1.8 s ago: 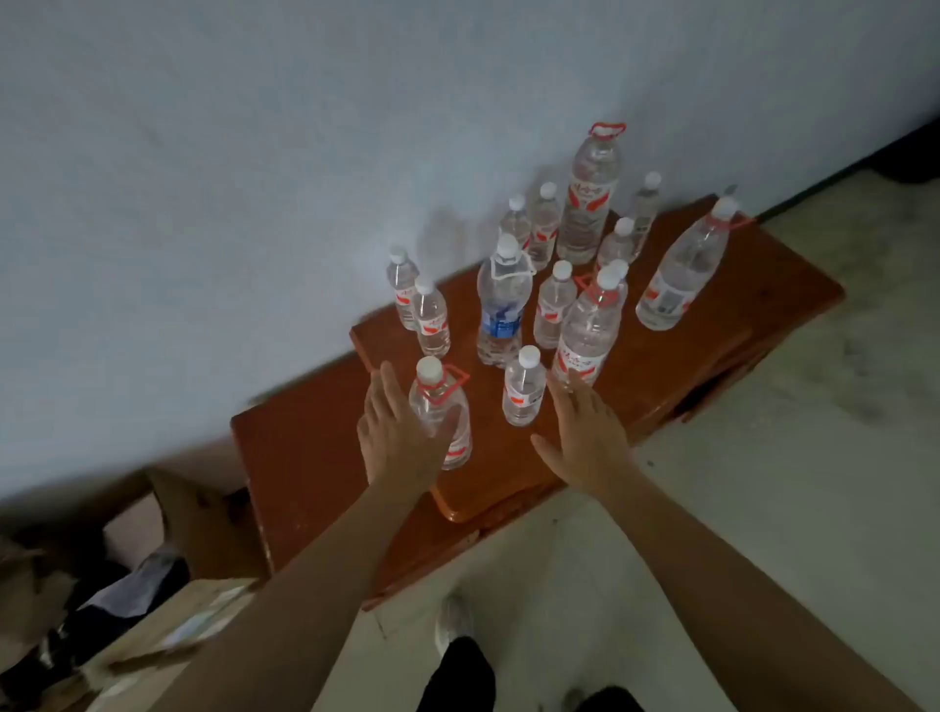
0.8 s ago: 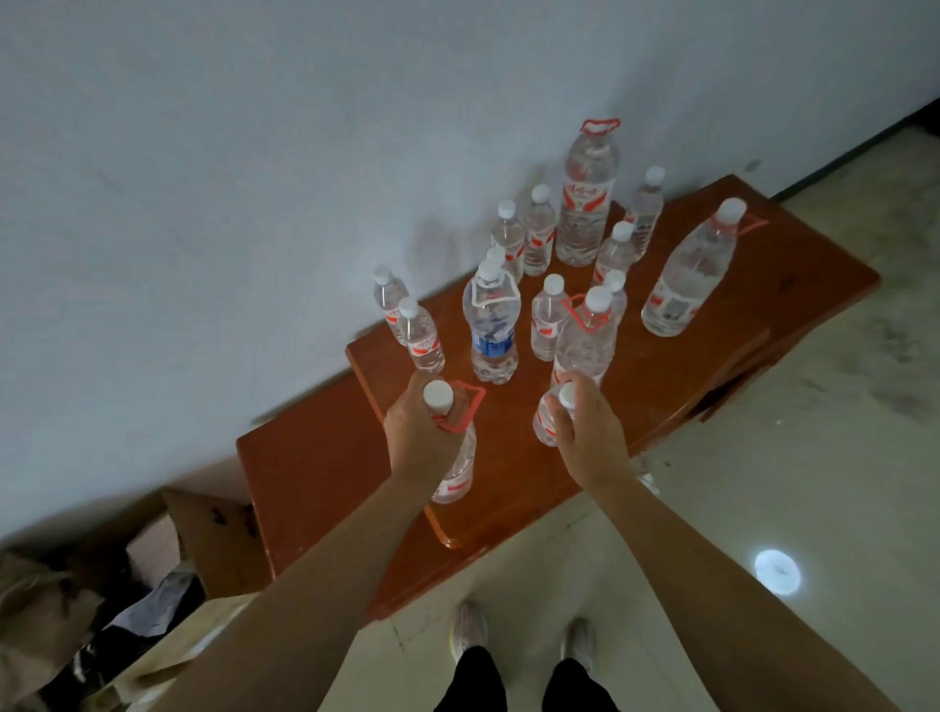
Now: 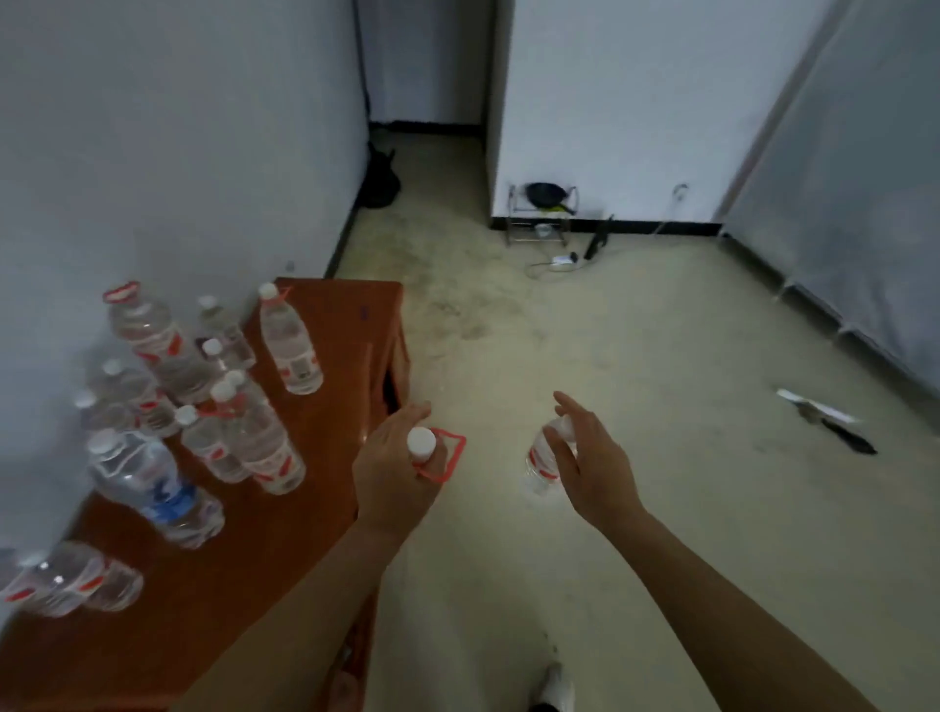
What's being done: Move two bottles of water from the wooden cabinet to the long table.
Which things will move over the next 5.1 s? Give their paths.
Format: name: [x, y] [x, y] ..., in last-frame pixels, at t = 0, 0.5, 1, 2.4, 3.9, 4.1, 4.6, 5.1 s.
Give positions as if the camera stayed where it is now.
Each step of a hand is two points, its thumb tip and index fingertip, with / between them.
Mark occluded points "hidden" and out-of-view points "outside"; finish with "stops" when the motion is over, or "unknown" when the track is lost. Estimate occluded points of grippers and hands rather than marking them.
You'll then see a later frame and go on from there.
large water bottle with red handle: [425, 458] [929, 657] outside hidden outside outside outside outside
small red-label water bottle: [548, 457] outside hidden hidden hidden hidden hidden hidden
left hand: [436, 433]/[424, 408] outside outside unknown
right hand: [552, 433]/[558, 393] outside unknown

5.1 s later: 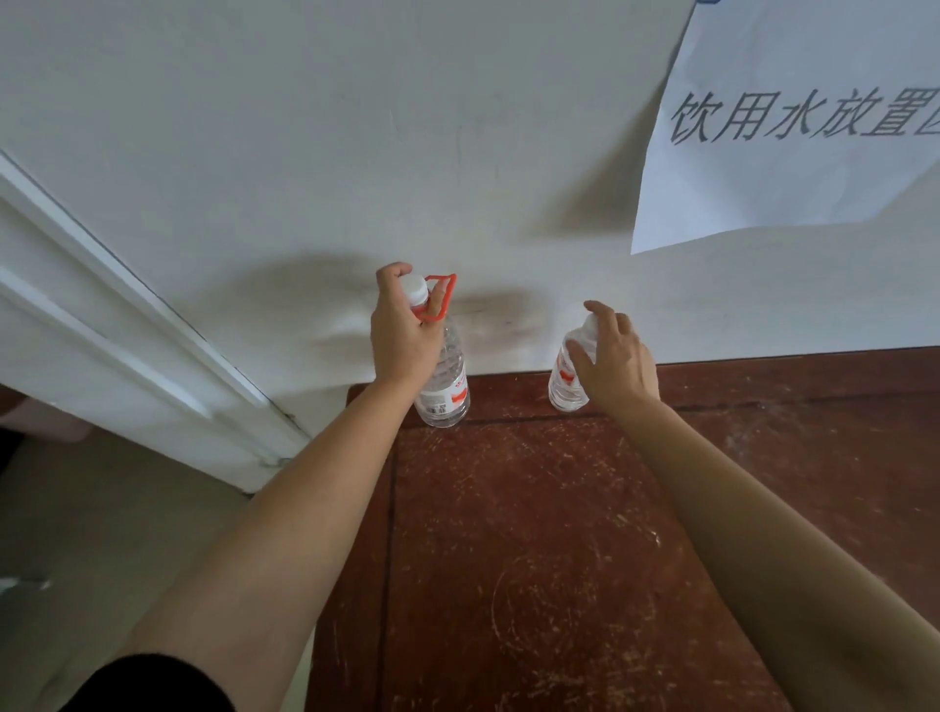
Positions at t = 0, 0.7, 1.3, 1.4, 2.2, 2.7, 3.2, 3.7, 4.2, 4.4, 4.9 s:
left hand: [446, 286]/[412, 274] [141, 699]/[52, 658] unknown
right hand: [573, 339]/[589, 306] [339, 553]/[340, 477] unknown

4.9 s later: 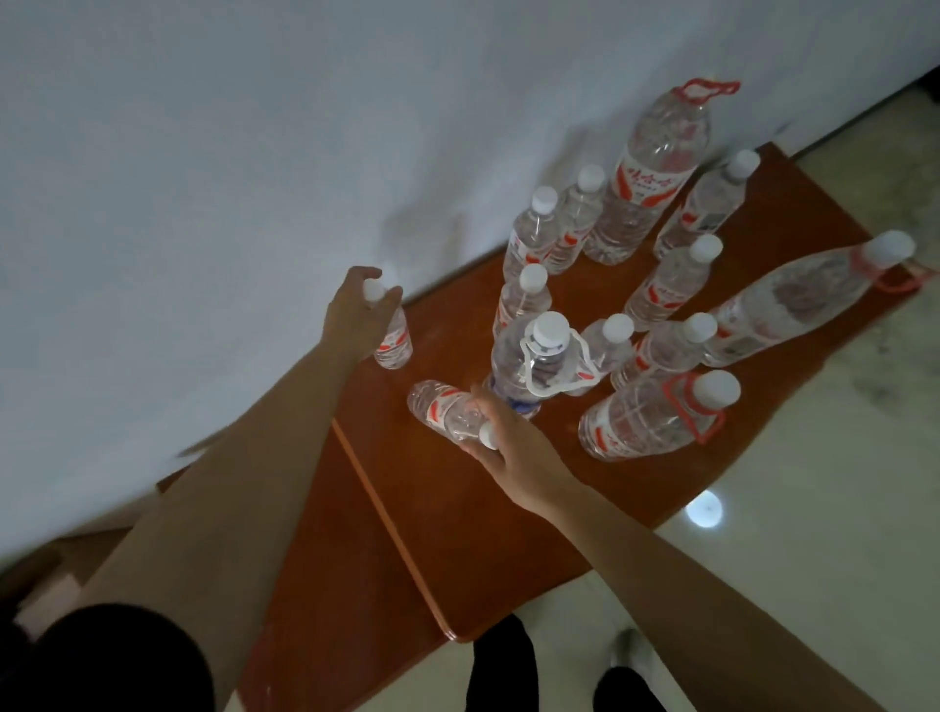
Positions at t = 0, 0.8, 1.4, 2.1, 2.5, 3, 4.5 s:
small red-label water bottle: [389, 329] [445, 563] outside hidden hidden hidden hidden
small red-label water bottle: [449, 413] [560, 493] outside hidden hidden hidden hidden
left hand: [401, 290]/[380, 278] [428, 524]/[390, 491] outside unknown
right hand: [462, 436]/[471, 389] [554, 496]/[531, 427] outside unknown

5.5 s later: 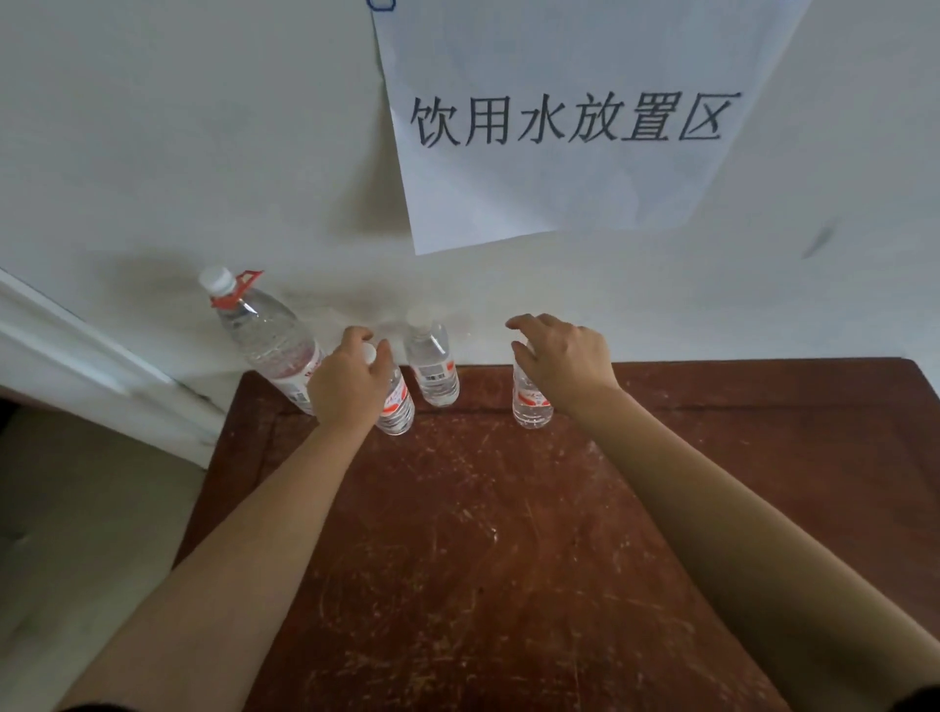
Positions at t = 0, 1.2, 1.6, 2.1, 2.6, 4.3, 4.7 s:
small red-label water bottle: [532, 388] [551, 400] stops
left hand: [383, 343]/[368, 337] outside unknown
right hand: [518, 336]/[511, 320] outside/[188, 707] unknown

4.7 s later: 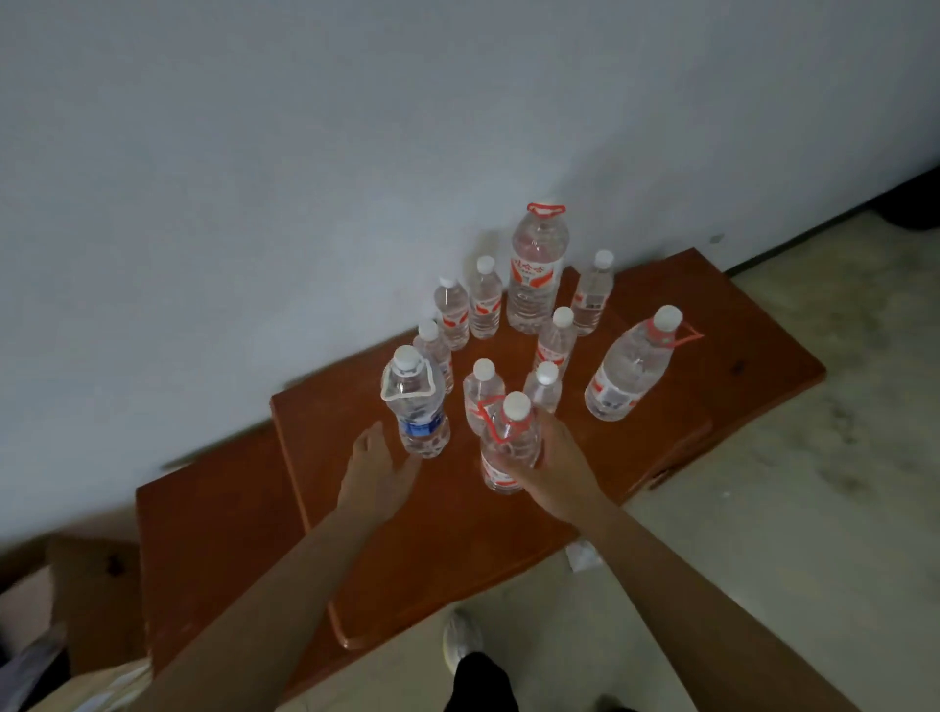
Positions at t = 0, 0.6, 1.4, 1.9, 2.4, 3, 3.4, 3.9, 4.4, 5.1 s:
large blue-label water bottle: [417, 404] [415, 402] [394, 469] [365, 563] outside hidden hidden hidden hidden hidden
large water bottle with red handle: [510, 443] [508, 444] [529, 481] [554, 493] outside hidden hidden hidden hidden hidden
left hand: [417, 453]/[374, 423] [450, 409]/[409, 401] [427, 473]/[389, 467] [425, 550]/[364, 556] outside unknown
right hand: [486, 458]/[509, 411] [476, 427]/[511, 399] [515, 453]/[544, 438] [546, 494]/[579, 454] outside unknown

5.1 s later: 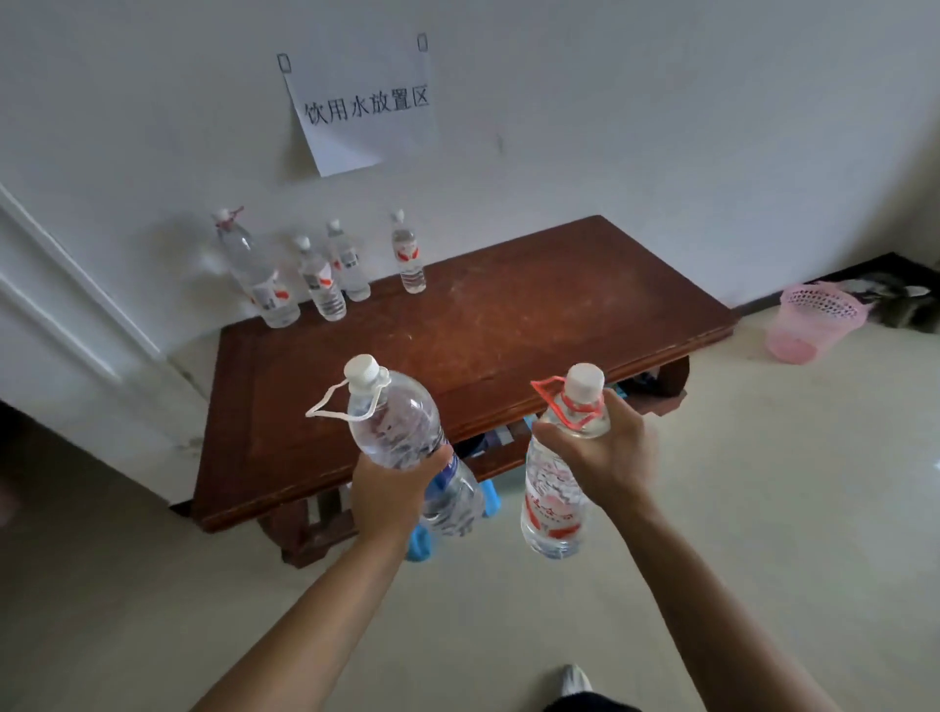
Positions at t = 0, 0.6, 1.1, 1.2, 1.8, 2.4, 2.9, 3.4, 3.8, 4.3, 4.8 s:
large blue-label water bottle: [413, 448] [386, 319] [374, 285] [373, 283] [373, 289] [377, 294] [380, 283] [380, 283] [380, 283] hidden hidden
large water bottle with red handle: [562, 464] [476, 253] [454, 226] [454, 222] [437, 200] [441, 207] [445, 207] [445, 207] hidden hidden hidden
left hand: [451, 444]/[406, 436] [404, 282]/[369, 287] [388, 247]/[357, 257] [388, 243]/[357, 254] [392, 252]/[360, 255] [397, 257]/[369, 259] [385, 270]/[365, 270] [371, 306]/[342, 305] [133, 556]/[20, 597] unknown
right hand: [537, 421]/[565, 407] [461, 229]/[483, 225] [441, 209]/[462, 207] [441, 205]/[461, 203] [420, 184]/[437, 181] [430, 208]/[455, 188] [452, 254]/[465, 246] [422, 290]/[417, 274] [242, 446]/[213, 401] unknown

